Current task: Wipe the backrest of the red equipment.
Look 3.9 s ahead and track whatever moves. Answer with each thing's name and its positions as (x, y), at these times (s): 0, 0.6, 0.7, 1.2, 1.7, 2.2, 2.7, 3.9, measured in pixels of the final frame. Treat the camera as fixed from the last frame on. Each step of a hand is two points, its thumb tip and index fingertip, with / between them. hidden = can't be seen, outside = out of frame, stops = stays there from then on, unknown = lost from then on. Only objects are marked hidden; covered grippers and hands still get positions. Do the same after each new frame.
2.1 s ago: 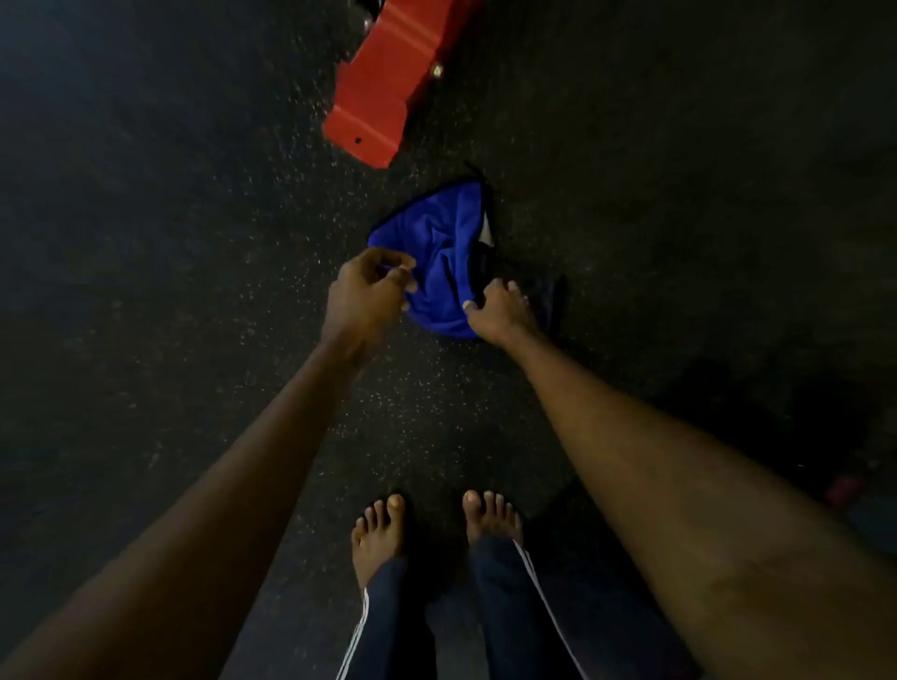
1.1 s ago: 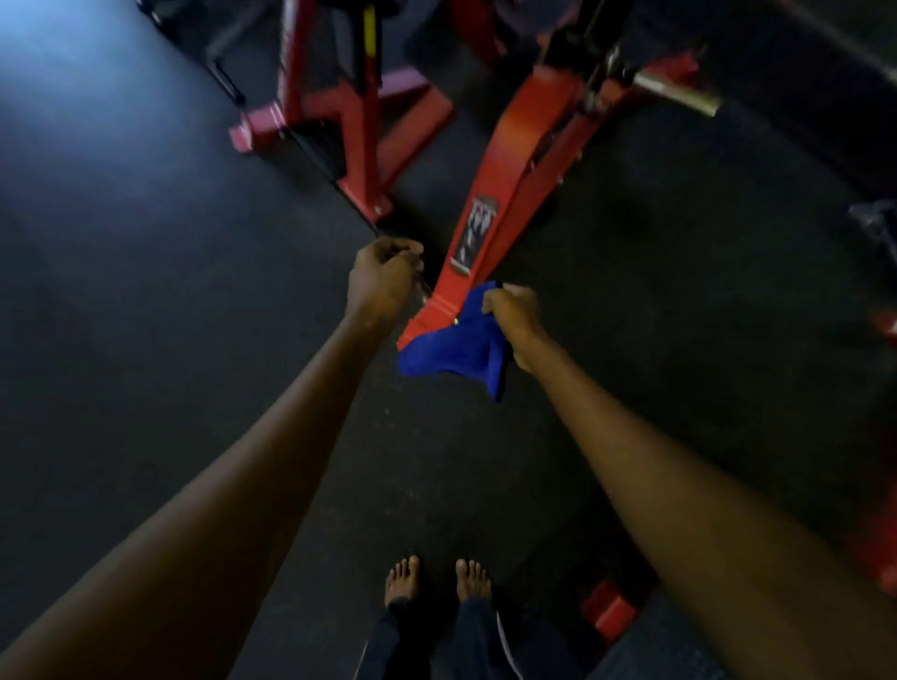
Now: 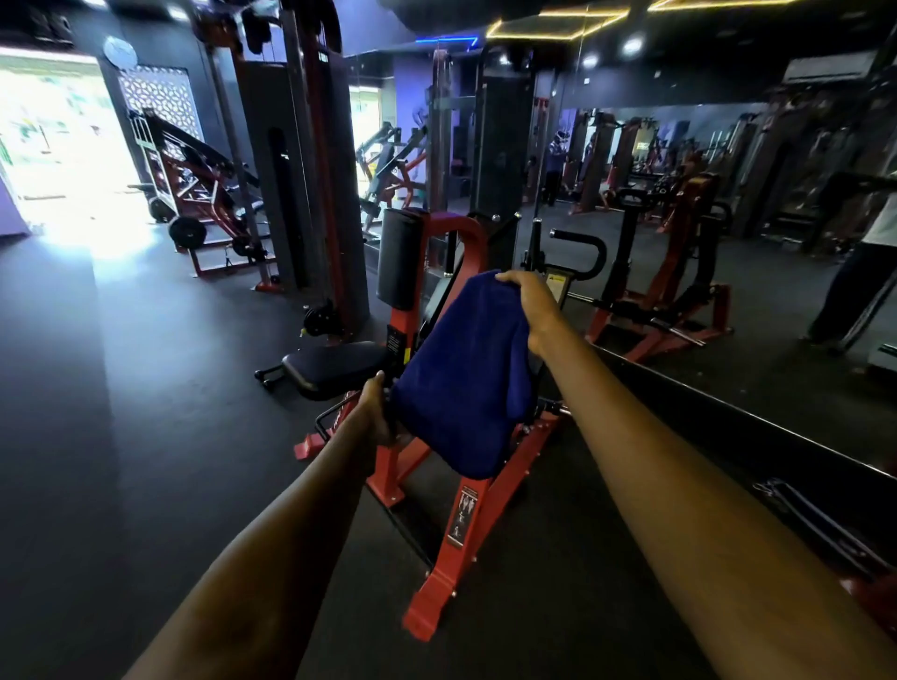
blue towel: (469, 376) (447, 370) (446, 379) (441, 378) (442, 378) (434, 369) (429, 350) (375, 273)
left hand: (388, 369)/(413, 390) (366, 327)/(364, 319) (367, 331)/(369, 319) (382, 314)/(375, 334) (444, 284)/(438, 305) (431, 290)/(412, 294) (365, 277)/(357, 285) (301, 255)/(302, 250)
right hand: (499, 280)/(495, 286) (526, 318)/(527, 327) (515, 319)/(516, 324) (499, 323)/(506, 337) (444, 291)/(433, 297) (392, 358)/(434, 287) (438, 315)/(442, 326) (372, 263)/(388, 267)

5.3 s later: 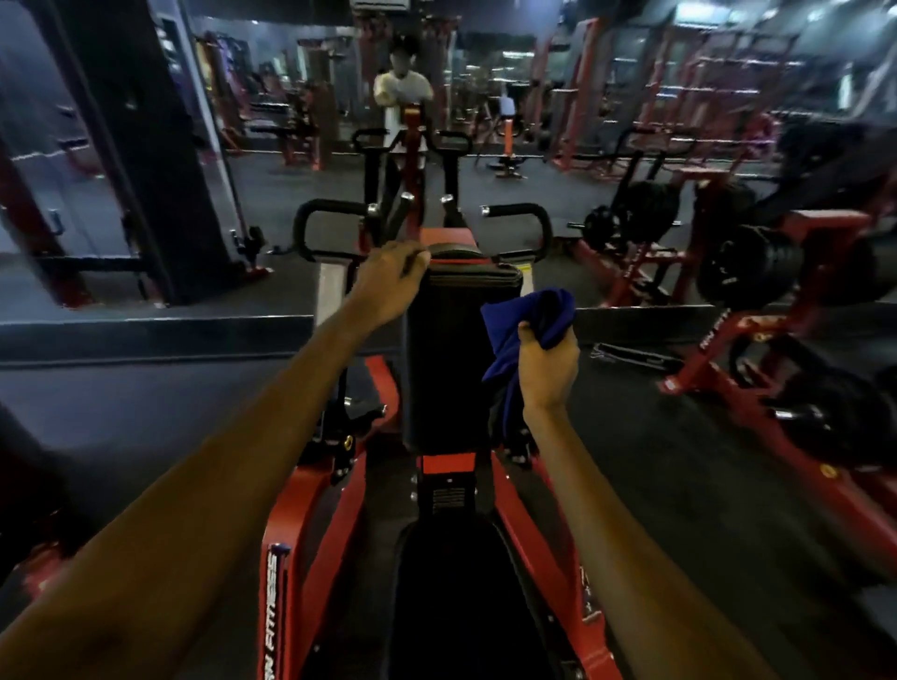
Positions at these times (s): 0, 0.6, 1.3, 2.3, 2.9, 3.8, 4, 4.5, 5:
blue towel: (521, 334) (457, 313) (449, 350) (501, 306) (516, 323) (514, 322) (501, 373) (508, 354) (515, 311)
left hand: (427, 257)/(425, 262) (431, 270)/(440, 271) (445, 258)/(449, 262) (458, 255)/(456, 264) (471, 259)/(465, 257) (493, 278)/(500, 256) (491, 278)/(497, 256) (497, 280)/(489, 257) (493, 278)/(488, 256)
right hand: (524, 326)/(542, 317) (402, 314)/(462, 281) (411, 346)/(453, 312) (476, 298)/(520, 283) (511, 299)/(523, 299) (501, 304)/(532, 291) (485, 360)/(522, 345) (491, 350)/(523, 327) (501, 316)/(526, 292)

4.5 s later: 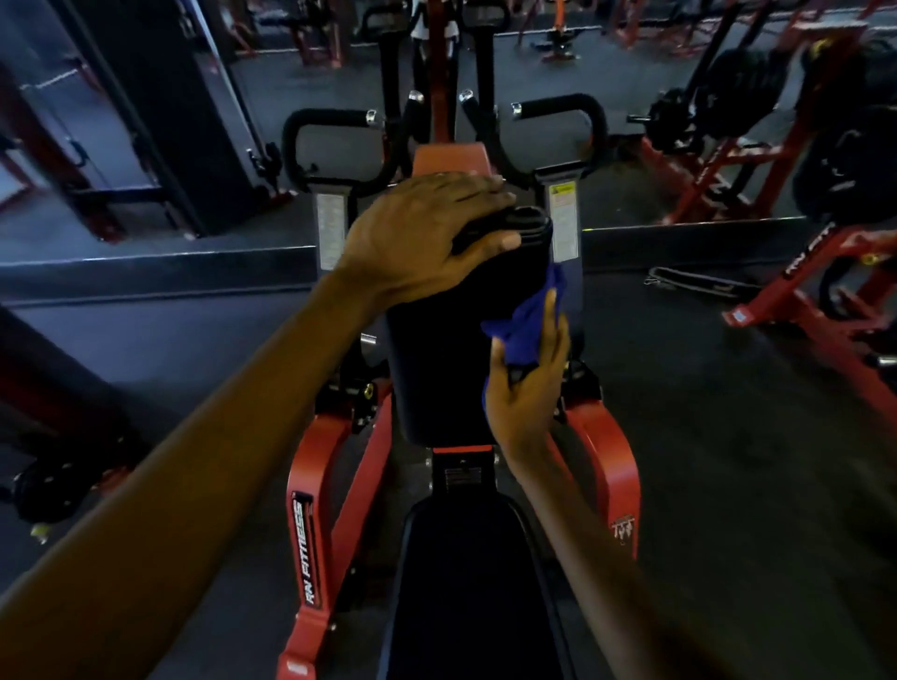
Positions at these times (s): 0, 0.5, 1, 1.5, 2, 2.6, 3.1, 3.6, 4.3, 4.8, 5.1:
blue towel: (527, 336) (538, 277) (531, 265) (531, 275) (527, 352) (529, 369) (512, 380) (526, 366) (505, 376) (480, 379) (500, 304)
left hand: (507, 235)/(500, 193) (503, 231)/(498, 192) (496, 237)/(495, 201) (503, 235)/(497, 201) (516, 242)/(501, 201) (507, 246)/(504, 200) (508, 246)/(504, 193) (510, 243)/(502, 187) (510, 246)/(505, 192) (496, 248)/(502, 192) (482, 221)/(492, 203)
right hand: (502, 333)/(550, 296) (515, 287)/(556, 245) (506, 291)/(552, 232) (501, 289)/(543, 220) (507, 368)/(537, 289) (505, 360)/(547, 315) (482, 397)/(524, 337) (497, 365)/(553, 321) (468, 400)/(483, 345) (428, 399)/(431, 335) (444, 329)/(460, 267)

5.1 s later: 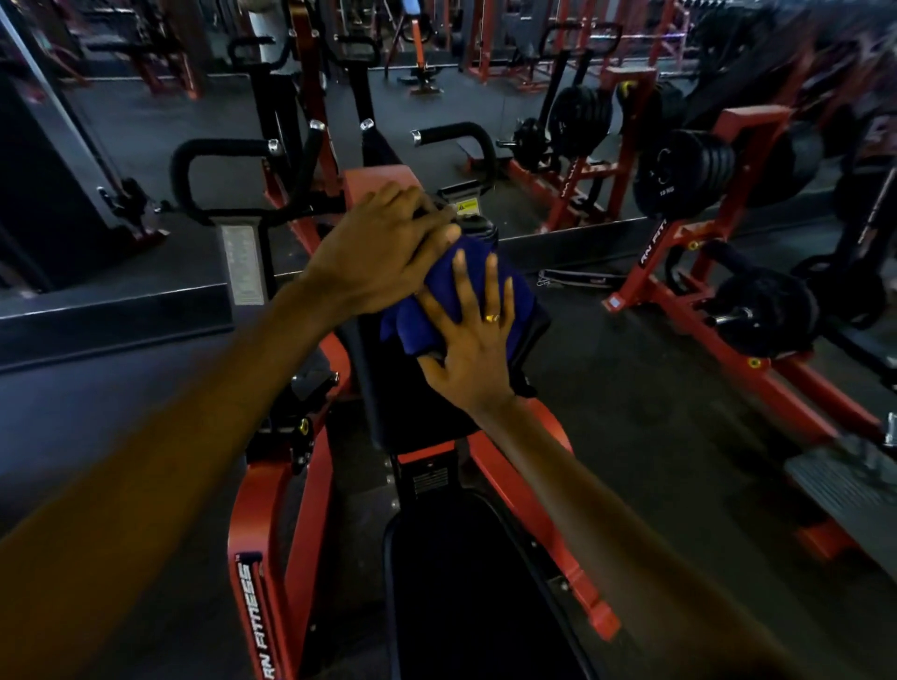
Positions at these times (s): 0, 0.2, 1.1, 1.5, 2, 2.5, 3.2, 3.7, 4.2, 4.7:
blue towel: (462, 301) (466, 318) (440, 238) (419, 252) (435, 250) (441, 254) (403, 253) (383, 281) (407, 259) (401, 254)
left hand: (446, 228)/(443, 214) (404, 248)/(399, 205) (431, 370)/(423, 318) (434, 374)/(424, 329) (445, 404)/(429, 353) (457, 421)/(433, 357) (461, 423)/(429, 370) (460, 439)/(432, 387) (452, 441)/(427, 397) (459, 444)/(429, 394)
right hand: (414, 331)/(424, 272) (435, 353)/(428, 294) (394, 282)/(350, 218) (386, 310)/(334, 264) (411, 327)/(350, 289) (407, 346)/(353, 300) (375, 345)/(320, 315) (374, 384)/(341, 362) (388, 363)/(329, 326) (354, 358)/(327, 306)

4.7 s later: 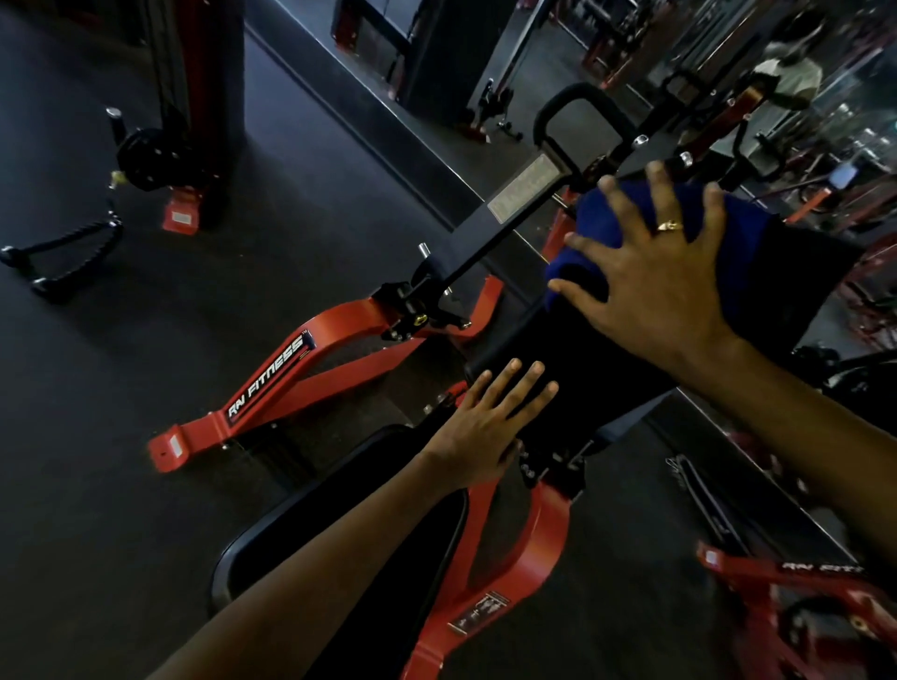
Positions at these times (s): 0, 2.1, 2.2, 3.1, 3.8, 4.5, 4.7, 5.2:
blue towel: (680, 259) (547, 404) (538, 395) (505, 389) (497, 397) (580, 397) (619, 384) (554, 410)
left hand: (514, 438)/(545, 381) (665, 301)/(716, 249) (666, 304)/(715, 249) (658, 310)/(717, 258) stops
right hand: (553, 284)/(576, 238) (526, 423)/(502, 365) (506, 405)/(490, 352) (482, 389)/(482, 340) (477, 399)/(477, 344) (561, 380)/(631, 373) (623, 361)/(691, 365) (588, 396)/(649, 399)

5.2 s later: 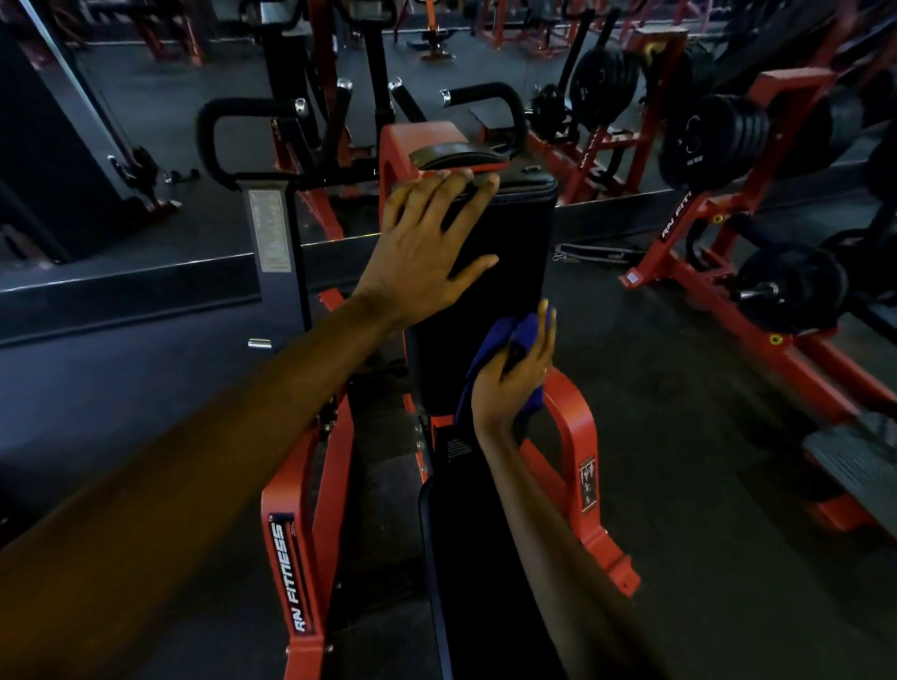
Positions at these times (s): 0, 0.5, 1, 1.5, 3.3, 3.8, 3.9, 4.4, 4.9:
blue towel: (505, 367) (526, 308) (514, 284) (503, 302) hidden hidden hidden (508, 319) (532, 288)
left hand: (486, 247)/(472, 175) (480, 239)/(478, 173) (462, 223)/(475, 172) (473, 241)/(478, 173) (487, 258)/(471, 178) (487, 256)/(472, 177) (487, 257)/(472, 178) (482, 250)/(473, 177) (478, 240)/(473, 175)
right hand: (511, 335)/(541, 292) (511, 312)/(541, 260) (460, 309)/(487, 249) (454, 307)/(486, 249) unknown

